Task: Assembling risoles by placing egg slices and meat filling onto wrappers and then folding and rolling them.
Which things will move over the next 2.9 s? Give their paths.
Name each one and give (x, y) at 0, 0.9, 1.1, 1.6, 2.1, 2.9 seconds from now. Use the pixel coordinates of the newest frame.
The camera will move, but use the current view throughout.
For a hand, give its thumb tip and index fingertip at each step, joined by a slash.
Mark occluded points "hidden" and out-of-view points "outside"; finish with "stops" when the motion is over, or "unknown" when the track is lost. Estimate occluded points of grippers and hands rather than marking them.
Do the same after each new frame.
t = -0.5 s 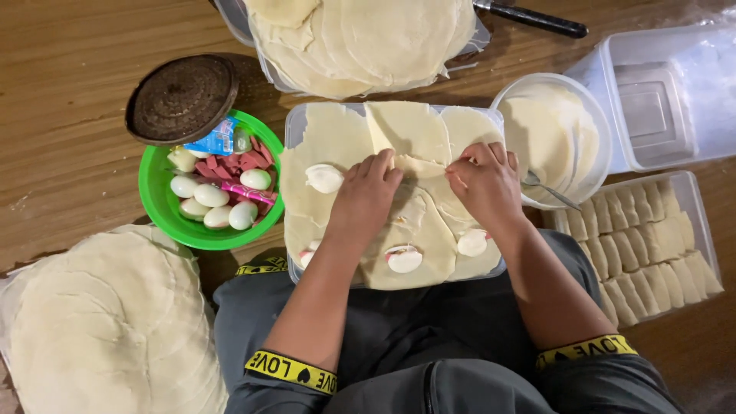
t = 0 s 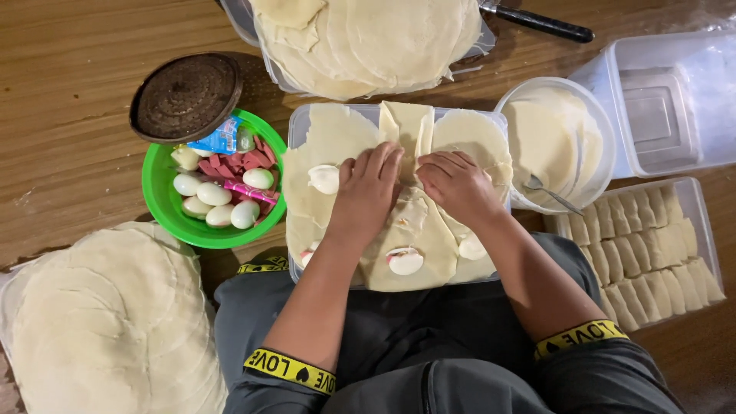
pale filled risole wrapper: (408, 152) (400, 143) (401, 134) (402, 127) (402, 131) (452, 213)
left hand: (401, 188)/(400, 150) (391, 142)/(384, 139) (385, 145)/(381, 134) (381, 128)/(381, 121) (385, 134)/(383, 122) (397, 185)/(446, 182)
right hand: (421, 177)/(425, 176) (417, 153)/(418, 148) (422, 152)/(421, 136) (413, 144)/(410, 120) (421, 139)/(424, 128) (480, 210)/(490, 160)

